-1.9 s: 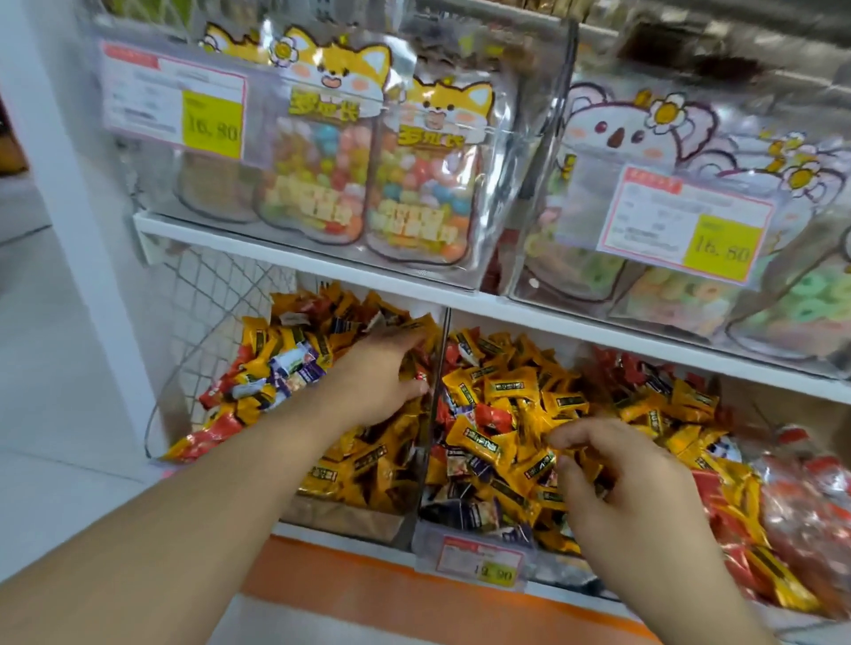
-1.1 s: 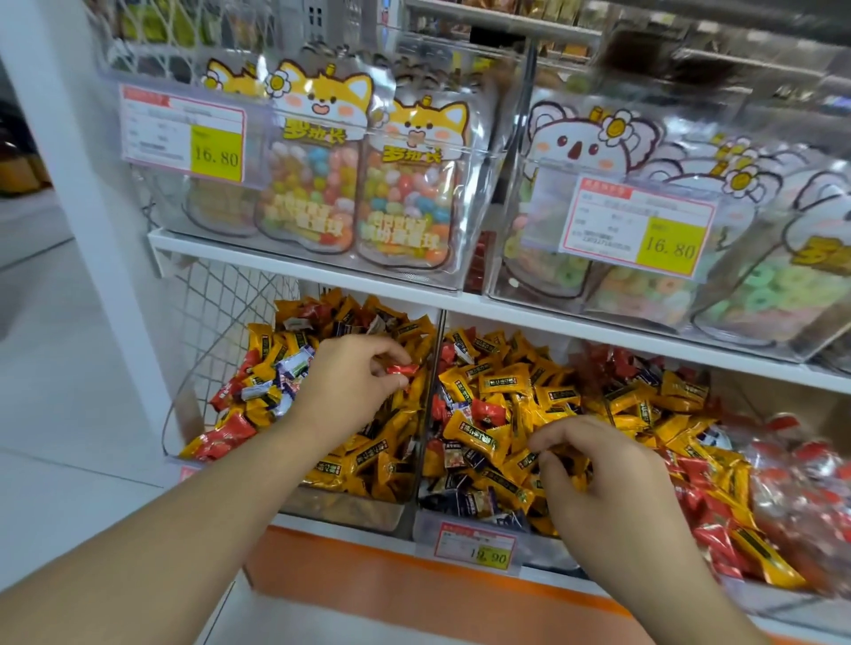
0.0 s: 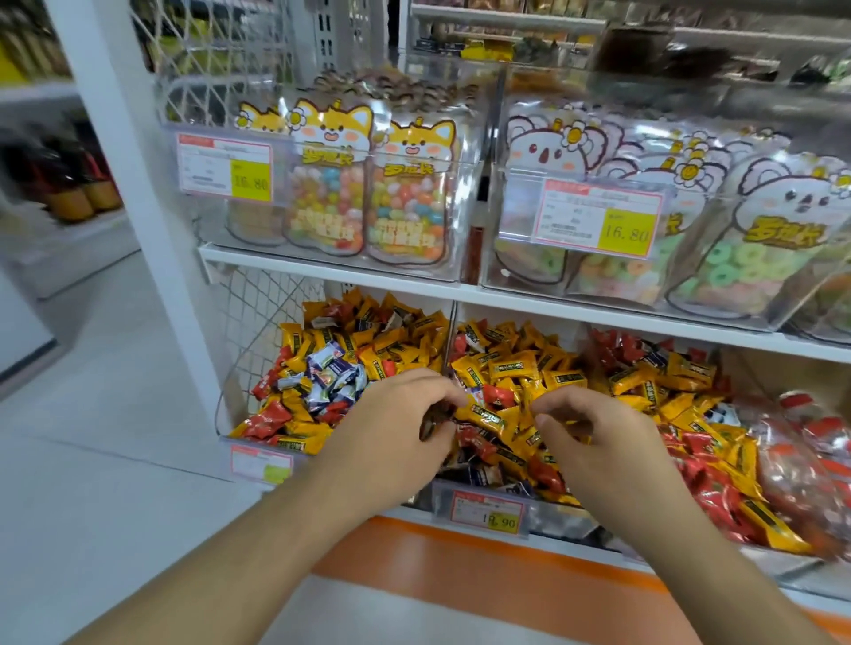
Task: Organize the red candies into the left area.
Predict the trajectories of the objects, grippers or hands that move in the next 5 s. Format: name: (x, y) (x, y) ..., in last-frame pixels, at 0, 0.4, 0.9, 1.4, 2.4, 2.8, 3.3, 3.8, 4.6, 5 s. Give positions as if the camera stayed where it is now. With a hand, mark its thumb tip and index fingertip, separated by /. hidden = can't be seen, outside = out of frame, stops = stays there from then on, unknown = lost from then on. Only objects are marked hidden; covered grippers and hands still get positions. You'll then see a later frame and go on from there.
red wrapped candy: (266, 384) (295, 385) (335, 387) (382, 389) (490, 405) (655, 407) hidden hidden hidden hidden
red wrapped candy: hidden hidden hidden (363, 444) (363, 444) (363, 444) (363, 444) (365, 437) (640, 411) hidden
left hand: (452, 418)/(472, 397) (322, 417)/(336, 398) (328, 407)/(338, 401) (376, 382)/(376, 376) (481, 402)/(475, 391) (483, 395)/(493, 397) (320, 390)/(341, 379) (384, 449)/(382, 417) (524, 414)/(519, 408) (523, 443)/(532, 433)
right hand: (543, 415)/(532, 419) (505, 425)/(488, 416) (488, 430)/(467, 426) (479, 430)/(462, 405) (499, 428)/(505, 394) (652, 405)/(662, 404) (615, 424)/(596, 402) (519, 424)/(498, 413) (625, 418)/(636, 407) (669, 468)/(662, 408)

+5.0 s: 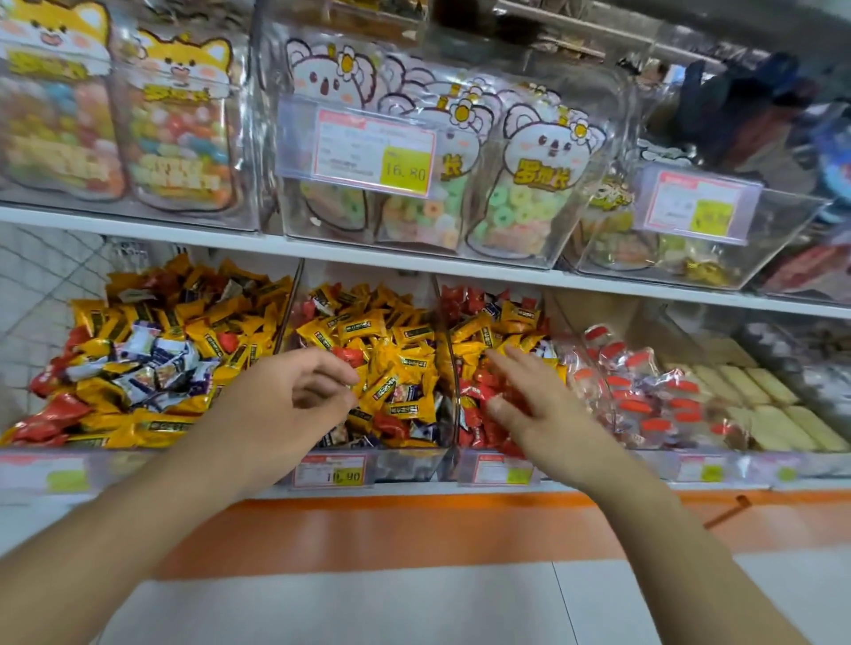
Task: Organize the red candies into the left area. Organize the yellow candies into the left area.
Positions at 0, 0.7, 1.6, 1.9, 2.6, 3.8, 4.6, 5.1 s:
purple and white candy: hidden hidden (174, 366) (155, 361) (256, 338) (339, 361) hidden hidden
left hand: (352, 395)/(360, 385) (272, 391)/(284, 380) (193, 389)/(177, 350) (170, 364)/(173, 362) (279, 340)/(276, 329) (345, 371)/(337, 340) (203, 368)/(176, 334) (184, 355)/(178, 340)
right hand: (491, 399)/(487, 348) (463, 370)/(470, 328) (255, 361)/(257, 330) (271, 365)/(268, 333) (282, 359)/(285, 339) (346, 366)/(343, 353) (354, 383)/(339, 375) (342, 385)/(321, 384)

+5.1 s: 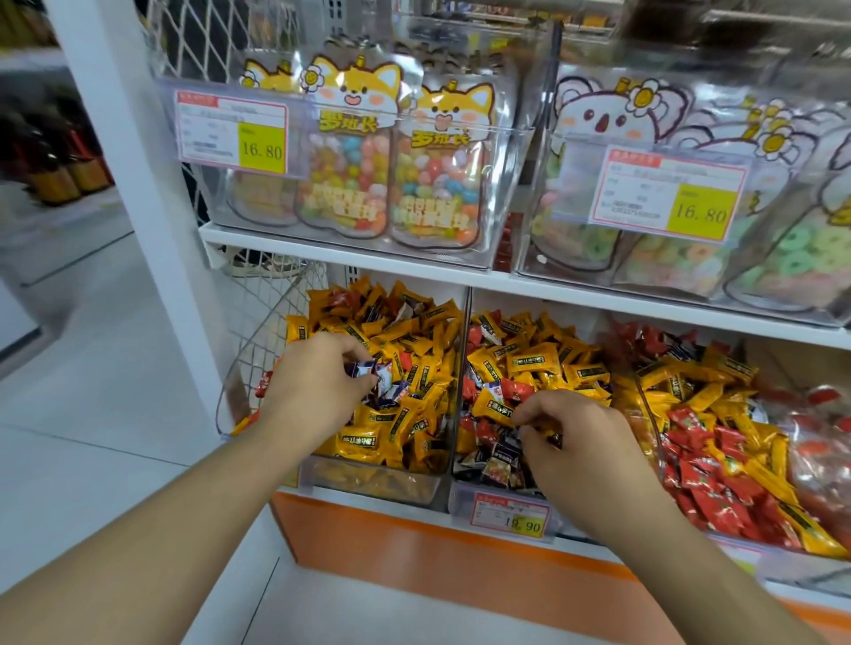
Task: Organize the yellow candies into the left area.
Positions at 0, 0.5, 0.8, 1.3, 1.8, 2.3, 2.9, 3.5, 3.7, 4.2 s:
purple and white candy: (362, 370) (429, 359) (505, 391) (523, 416) hidden hidden hidden hidden hidden hidden
white wrapped candy: hidden hidden hidden hidden hidden (456, 395) (385, 380) hidden hidden hidden
red wrapped candy: hidden hidden hidden hidden hidden hidden (397, 393) (369, 393) (371, 368) (570, 414)
left hand: (374, 373)/(371, 358) (441, 374)/(439, 350) (514, 415)/(515, 384) (522, 419)/(524, 404) (434, 434)/(429, 426) (452, 379)/(457, 382) (370, 370)/(383, 362) (364, 378)/(369, 378) (369, 352)/(370, 350) (565, 425)/(556, 410)
right hand: (530, 426)/(510, 422) (528, 420)/(512, 408) (523, 408)/(519, 379) (557, 414)/(551, 414) (564, 413)/(542, 406) (557, 417)/(537, 409) (544, 423)/(535, 415) (530, 429)/(512, 422) (530, 428)/(511, 417) (564, 435)/(567, 414)

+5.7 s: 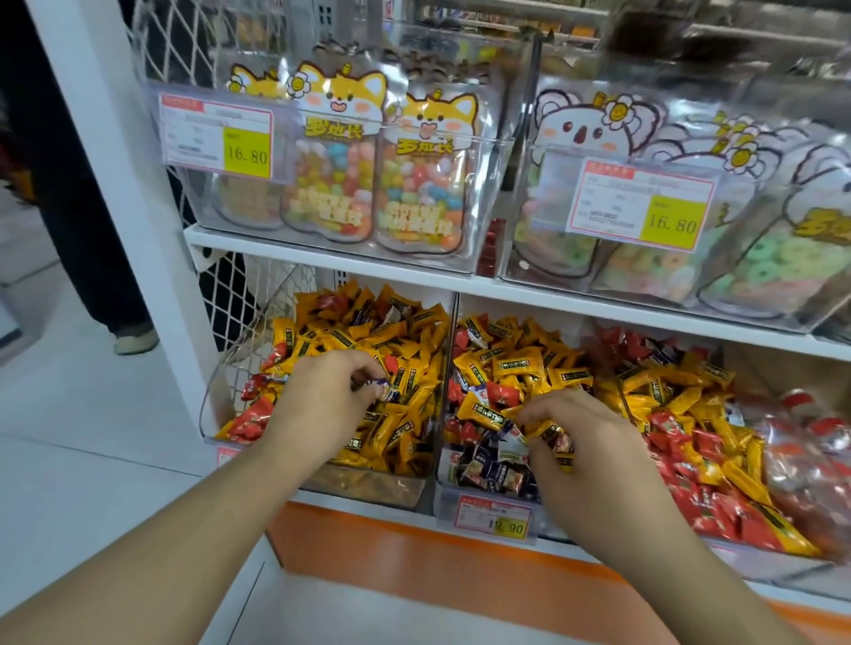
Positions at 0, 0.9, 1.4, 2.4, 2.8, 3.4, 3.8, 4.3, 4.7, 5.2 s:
purple and white candy: (376, 388) (514, 454) (514, 454) (514, 454) hidden hidden hidden hidden hidden hidden
purple and white candy: hidden hidden (375, 383) (440, 380) (518, 432) (511, 438) (500, 437) (511, 437) (515, 442) (545, 439)
purple and white candy: hidden hidden hidden hidden hidden hidden (340, 403) (339, 389) (383, 375) (493, 420)
left hand: (380, 386)/(385, 378) (510, 426)/(516, 392) (373, 387)/(386, 369) (445, 373)/(437, 372) (510, 429)/(495, 414) (316, 400)/(324, 376) (345, 408)/(350, 379) (331, 396)/(343, 392) (367, 372)/(378, 368) (442, 418)/(452, 398)
right hand: (534, 448)/(515, 430) (552, 443)/(549, 400) (553, 449)/(540, 420) (525, 444)/(516, 402) (515, 444)/(513, 430) (491, 439)/(474, 407) (479, 441)/(460, 412) (491, 441)/(471, 417) (491, 438)/(472, 408) (501, 432)/(503, 419)

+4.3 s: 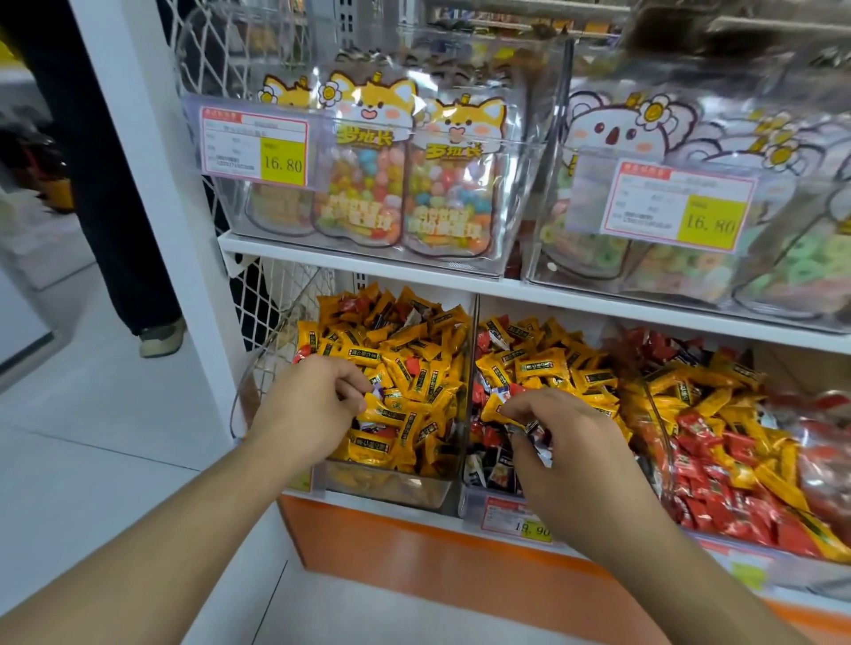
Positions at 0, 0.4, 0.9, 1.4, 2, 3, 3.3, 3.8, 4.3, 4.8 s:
purple and white candy: (539, 439) (542, 445) (574, 442) hidden hidden hidden hidden hidden hidden hidden
purple and white candy: (364, 391) (409, 377) (520, 423) hidden hidden hidden hidden hidden hidden hidden
bunch of red candies: (286, 420) (286, 420) (286, 420) (282, 418) (278, 416) (499, 399) (721, 423) hidden hidden hidden
left hand: (356, 398)/(368, 394) (393, 375)/(404, 371) (470, 420)/(480, 400) (312, 420)/(312, 404) (236, 438)/(238, 415) (374, 411)/(379, 412) (468, 420)/(482, 405) (382, 420)/(389, 403) (266, 422)/(272, 390) (255, 415)/(260, 394)
right hand: (517, 443)/(497, 419) (518, 440)/(498, 410) (529, 434)/(530, 421) (422, 431)/(407, 400) (271, 431)/(261, 391) (487, 406)/(485, 384) (705, 430)/(709, 403) (621, 413)/(620, 378) (338, 402)/(335, 364) (266, 385)/(283, 367)

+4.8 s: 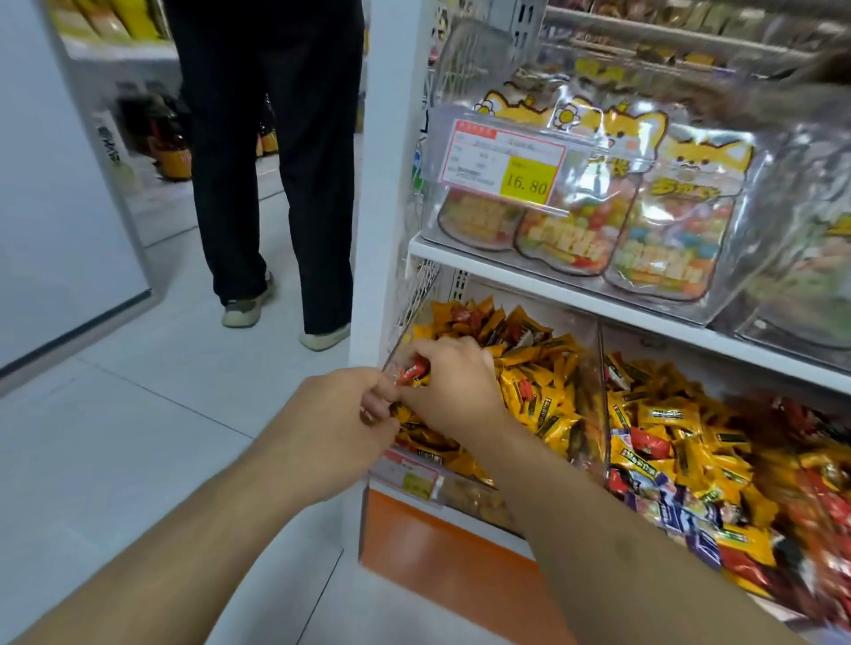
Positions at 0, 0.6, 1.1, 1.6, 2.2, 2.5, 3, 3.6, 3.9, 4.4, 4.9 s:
red wrapped candies: (414, 371) (463, 397) (710, 476) (847, 495) hidden hidden hidden hidden hidden hidden hidden
red wrapped candy: (527, 390) (527, 390) (527, 390) (527, 390) (527, 390) (524, 386) (549, 396) outside outside hidden hidden
red wrapped candy: hidden hidden (473, 318) (473, 318) (473, 318) (473, 318) (473, 318) (474, 320) (475, 321) (476, 323) (542, 340)
left hand: (395, 416)/(400, 396) (482, 412)/(476, 376) (714, 521)/(721, 465) (697, 511)/(734, 489) (518, 417)/(528, 401) (546, 401)/(545, 367) (566, 409)/(570, 390) (721, 481)/(731, 452) (659, 441)/(679, 428) (487, 324)/(482, 316) (553, 353)/(547, 340)
right hand: (391, 385)/(405, 369) (472, 395)/(475, 394) (727, 487)/(750, 474) outside (641, 437)/(630, 404) (650, 441)/(640, 411) (669, 445)/(657, 415) outside outside (729, 472)/(724, 443) (707, 475)/(699, 445)

